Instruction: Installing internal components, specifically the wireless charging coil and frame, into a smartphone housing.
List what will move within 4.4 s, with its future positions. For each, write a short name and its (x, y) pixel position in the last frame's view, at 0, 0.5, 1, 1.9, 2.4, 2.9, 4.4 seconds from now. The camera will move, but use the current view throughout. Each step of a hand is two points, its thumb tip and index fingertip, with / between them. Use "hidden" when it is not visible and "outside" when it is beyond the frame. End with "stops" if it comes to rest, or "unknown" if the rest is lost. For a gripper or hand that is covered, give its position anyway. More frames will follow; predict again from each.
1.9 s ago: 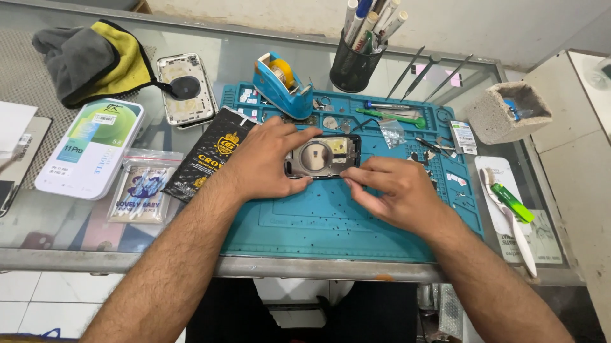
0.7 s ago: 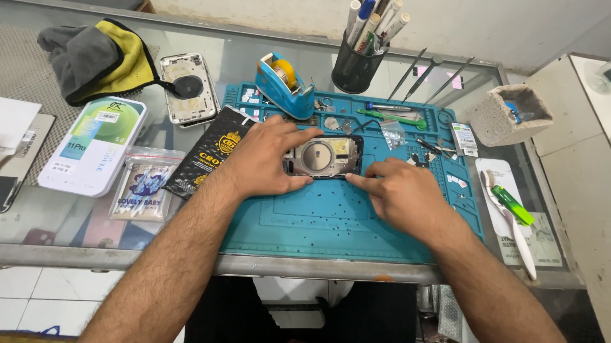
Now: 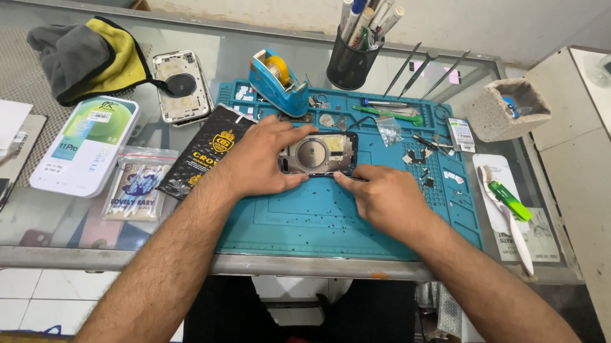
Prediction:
right hand: (357, 184)/(338, 179) (351, 181)/(342, 175) (352, 180)/(342, 175) (346, 183)/(333, 173) (338, 181)/(330, 177) (337, 192)/(327, 187) (364, 181)/(345, 179)

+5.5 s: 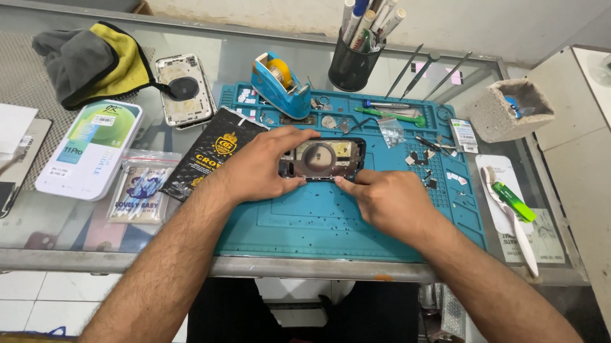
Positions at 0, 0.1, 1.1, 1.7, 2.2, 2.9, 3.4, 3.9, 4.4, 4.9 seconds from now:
right hand: (359, 189)/(341, 185) (359, 188)/(340, 183) (350, 183)/(339, 176) (347, 182)/(337, 174) (346, 183)/(336, 175) (342, 182)/(336, 176) (345, 191)/(334, 186) (357, 182)/(342, 174) stops

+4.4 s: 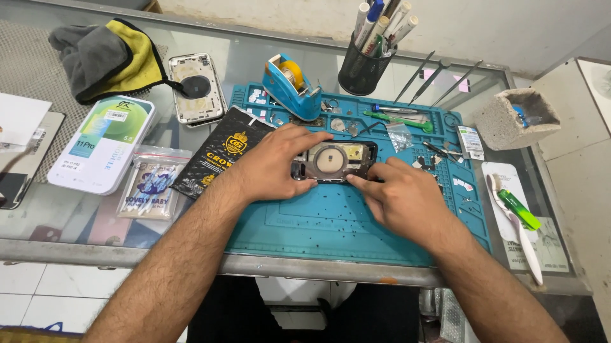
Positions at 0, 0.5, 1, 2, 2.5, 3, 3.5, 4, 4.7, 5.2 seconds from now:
right hand: (366, 188)/(353, 184) (367, 189)/(353, 184) (367, 192)/(348, 186) (363, 191)/(345, 184) (361, 187)/(344, 178) (360, 185)/(345, 182) (357, 184)/(343, 179) (353, 185)/(344, 177) (349, 188)/(342, 180) (350, 182)/(342, 180)

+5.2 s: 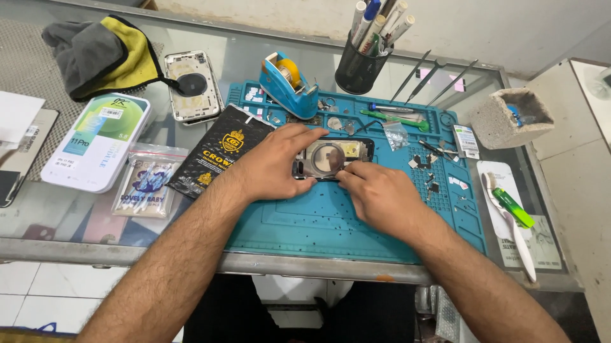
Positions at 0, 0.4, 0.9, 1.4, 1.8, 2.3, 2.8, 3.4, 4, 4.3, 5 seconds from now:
left hand: (311, 183)/(323, 130) (311, 183)/(323, 128) (311, 181)/(326, 130) (311, 182)/(326, 131) (307, 182)/(326, 131) (300, 183)/(323, 130) stops
right hand: (346, 180)/(338, 178) (355, 173)/(345, 166) (349, 182)/(338, 177) (345, 192)/(336, 194) (349, 192)/(336, 181) (355, 187)/(342, 181) (360, 188)/(341, 182) (357, 188)/(339, 183) (354, 180)/(343, 181) (356, 181)/(344, 178) (344, 182)/(338, 177)

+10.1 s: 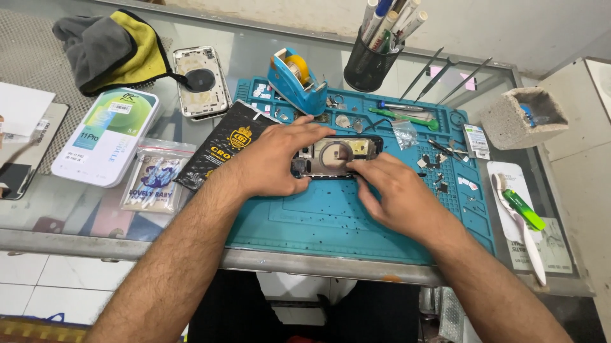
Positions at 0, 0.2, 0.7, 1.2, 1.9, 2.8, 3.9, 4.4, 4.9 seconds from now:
black phone housing with round coil opening: (337, 157) (337, 157) (338, 157) (337, 157) (337, 157) (337, 157) (421, 175) (417, 174) (349, 160)
left hand: (305, 183)/(331, 129) (305, 183)/(332, 130) (305, 183)/(332, 131) (306, 182)/(332, 130) (306, 183)/(331, 130) (308, 184)/(331, 128) (382, 192)/(419, 146) (378, 192)/(414, 146) (315, 184)/(342, 130)
right hand: (364, 178)/(346, 165) (364, 181)/(352, 175) (357, 181)/(349, 179) (360, 185)/(344, 177) (359, 186)/(341, 179) (349, 186)/(343, 180) (439, 216)/(426, 195) (420, 204)/(419, 197) (355, 183)/(349, 177)

